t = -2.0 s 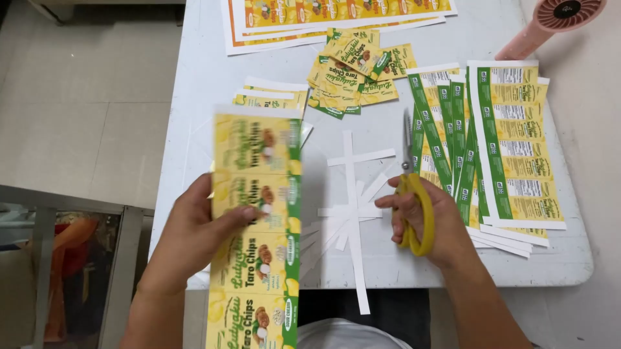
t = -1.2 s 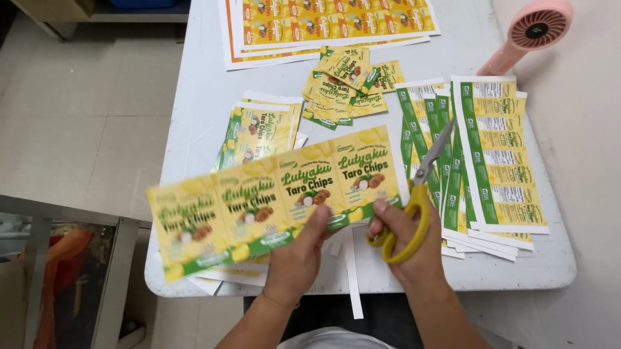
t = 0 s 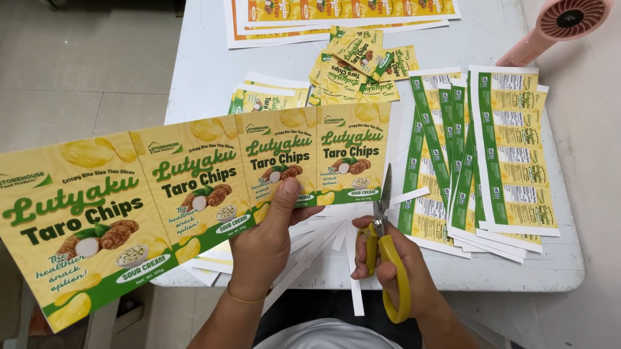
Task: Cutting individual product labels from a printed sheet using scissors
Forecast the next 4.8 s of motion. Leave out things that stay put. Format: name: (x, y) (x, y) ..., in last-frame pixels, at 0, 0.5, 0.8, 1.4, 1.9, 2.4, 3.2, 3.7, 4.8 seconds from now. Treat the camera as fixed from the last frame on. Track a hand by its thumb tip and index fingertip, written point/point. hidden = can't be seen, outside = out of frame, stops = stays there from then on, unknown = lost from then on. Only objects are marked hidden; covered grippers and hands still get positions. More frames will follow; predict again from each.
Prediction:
yellow-handled scissors: (383, 242) (381, 241) (379, 240) (380, 238) (380, 237) (384, 239) (389, 241) (386, 242) (370, 248)
taro chips label strip: (213, 189) (212, 190) (212, 190) (213, 190) (213, 189) (226, 204) (234, 213) (235, 217) (236, 226)
left hand: (294, 181)/(298, 174) (293, 189)/(300, 182) (292, 183)/(296, 179) (292, 183)/(295, 178) (291, 183)/(293, 180) (299, 205)/(305, 198) (298, 214)/(304, 207) (301, 215)/(297, 200) (291, 226)/(280, 210)
right hand: (388, 268)/(355, 225) (385, 271)/(354, 228) (380, 268)/(353, 230) (378, 270)/(356, 229) (374, 268)/(357, 230) (383, 270)/(358, 232) (390, 267)/(362, 236) (376, 263)/(363, 236) (355, 261)/(363, 264)

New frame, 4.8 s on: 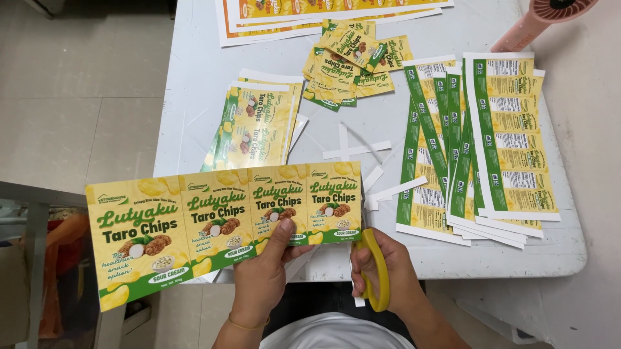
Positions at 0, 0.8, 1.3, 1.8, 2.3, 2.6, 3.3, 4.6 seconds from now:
yellow-handled scissors: (369, 240) (420, 178) (368, 196) (372, 156) (372, 160) stops
taro chips label strip: (233, 223) (268, 187) (248, 60) (279, 83) (280, 88) (280, 89) (278, 92) (291, 104)
left hand: (287, 221)/(277, 205) (289, 211)/(301, 211) (285, 85)/(304, 103) (316, 102)/(332, 134) (317, 108)/(344, 135) (317, 110)/(345, 132) (314, 113)/(346, 136) (321, 124)/(356, 146)
right hand: (354, 254)/(362, 257) (383, 203)/(397, 175) (377, 216)/(342, 187) (384, 179)/(345, 160) (383, 184)/(345, 162) (385, 187)/(345, 164) (372, 187)/(347, 169) (373, 191)/(351, 167)

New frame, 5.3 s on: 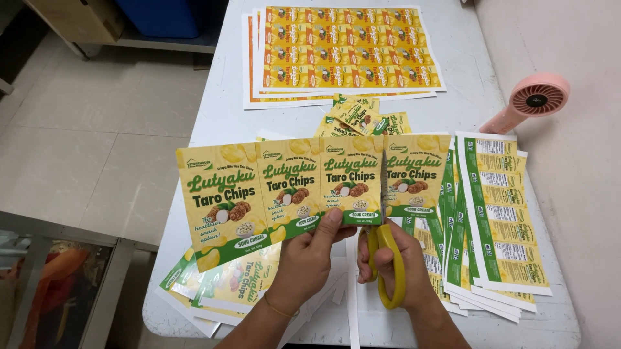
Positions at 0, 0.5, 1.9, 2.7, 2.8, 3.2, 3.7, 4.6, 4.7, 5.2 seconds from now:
yellow-handled scissors: (382, 233) (380, 231) (361, 167) (401, 216) (390, 251) (374, 260) (373, 255) (370, 251) stops
taro chips label strip: (316, 191) (316, 191) (290, 144) (307, 170) (303, 158) (339, 168) (338, 171) stops
left hand: (338, 212)/(354, 222) (336, 211)/(352, 211) (326, 164)/(329, 173) (301, 201)/(304, 195) (298, 190)/(299, 180) (327, 200)/(346, 216) (323, 204)/(342, 222) (321, 205)/(343, 214) (320, 205)/(342, 214) (321, 207)/(347, 218)
right hand: (384, 252)/(355, 232) (378, 252)/(357, 233) (349, 155)/(348, 185) (401, 226)/(376, 217) (405, 272)/(358, 244) (388, 291)/(346, 250) (385, 287)/(342, 244) (373, 279)/(343, 245) (371, 277)/(343, 245) (377, 283)/(342, 243)

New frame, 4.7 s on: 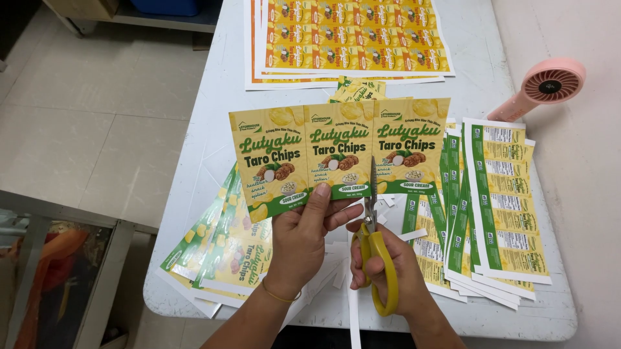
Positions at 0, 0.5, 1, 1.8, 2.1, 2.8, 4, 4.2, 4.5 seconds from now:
yellow-handled scissors: (374, 235) (374, 235) (375, 234) (380, 231) (380, 230) (379, 223) (359, 166) (359, 176) (396, 186)
taro chips label strip: (340, 152) (340, 155) (342, 157) (349, 171) (351, 173) (346, 175) (303, 134) (297, 159) (336, 181)
single taro chips label: hidden hidden hidden hidden hidden (407, 166) (394, 82) stops
left hand: (325, 187)/(346, 197) (325, 189)/(352, 201) (328, 193)/(352, 205) (333, 204)/(344, 191) (335, 207)/(349, 201) (333, 207)/(341, 195) (318, 155)/(314, 158) (319, 178)/(308, 167) (312, 208)/(317, 198)
right hand: (375, 261)/(346, 229) (381, 266)/(345, 227) (378, 264)/(348, 229) (387, 259)/(349, 224) (383, 257)/(352, 225) (382, 242)/(356, 233) (346, 145)/(343, 184) (337, 184)/(339, 189) (364, 205)/(372, 189)

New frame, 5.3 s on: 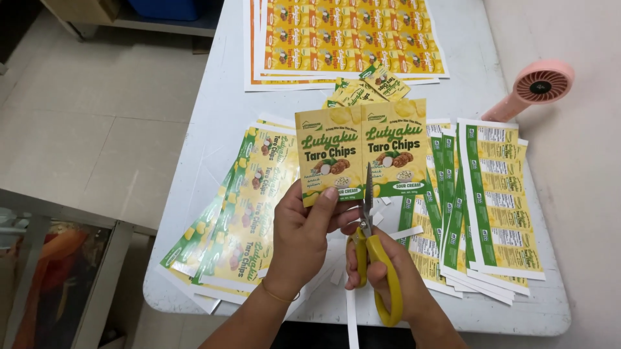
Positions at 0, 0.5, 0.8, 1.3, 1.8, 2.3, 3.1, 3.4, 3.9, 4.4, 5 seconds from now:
yellow-handled scissors: (371, 240) (367, 241) (367, 240) (365, 238) (365, 240) (370, 237) (373, 234) (371, 230) (364, 175) (358, 154) (503, 270)
taro chips label strip: (362, 151) (358, 152) (359, 152) (358, 152) (361, 157) (366, 167) (354, 185) (351, 182) (334, 150) (322, 127) (366, 102)
single taro chips label: hidden hidden hidden hidden hidden hidden (405, 181) (400, 176) (380, 139) (366, 82) hidden
left hand: (331, 190)/(337, 178) (329, 191)/(333, 182) (329, 191)/(334, 178) (330, 191)/(334, 178) (331, 194)/(338, 184) (338, 204)/(344, 191) (340, 216)/(347, 204) (339, 213)/(346, 201) (338, 168)/(340, 164) (327, 142)/(321, 144) (315, 149)/(311, 148)
right hand: (382, 269)/(339, 236) (377, 269)/(338, 239) (374, 269)/(340, 238) (369, 268)/(341, 238) (372, 268)/(341, 238) (372, 266)/(345, 233) (377, 259)/(347, 236) (369, 253)/(347, 230) (361, 170)/(349, 204) (361, 127)/(351, 176) (530, 275)/(472, 278)

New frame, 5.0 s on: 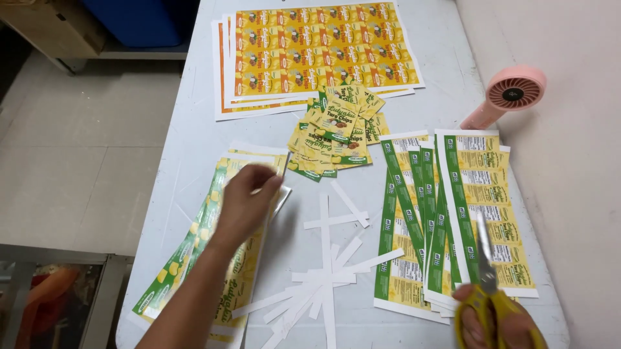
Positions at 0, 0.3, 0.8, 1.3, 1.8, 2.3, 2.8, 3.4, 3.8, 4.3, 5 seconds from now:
yellow-handled scissors: (488, 291) (488, 311) (477, 292) (478, 288) (473, 292) (374, 314) (342, 276) (309, 291) (335, 257) (393, 210) (398, 252)
taro chips label strip with white ends: (243, 250) (243, 250) (227, 238) (216, 234) (209, 222) (63, 195) (168, 291) (154, 296) (223, 277) (311, 224) (300, 240)
left hand: (279, 179)/(278, 177) (182, 243)/(181, 243) (213, 278)/(168, 254) (206, 254)/(168, 235) (174, 241)/(170, 243) (195, 235)/(182, 232) (157, 283)/(125, 252) (120, 319)/(111, 300) (169, 314)/(168, 258) (256, 250)/(275, 229) (318, 266)/(317, 246)
right hand: (516, 296)/(457, 300) (526, 342)/(455, 313) (505, 310)/(447, 292) (507, 306)/(449, 287) (496, 309)/(443, 289) outside/(346, 317) (344, 305)/(330, 279) (305, 318)/(293, 292) (327, 300)/(316, 247) (364, 213)/(372, 208) (357, 255)/(370, 258)

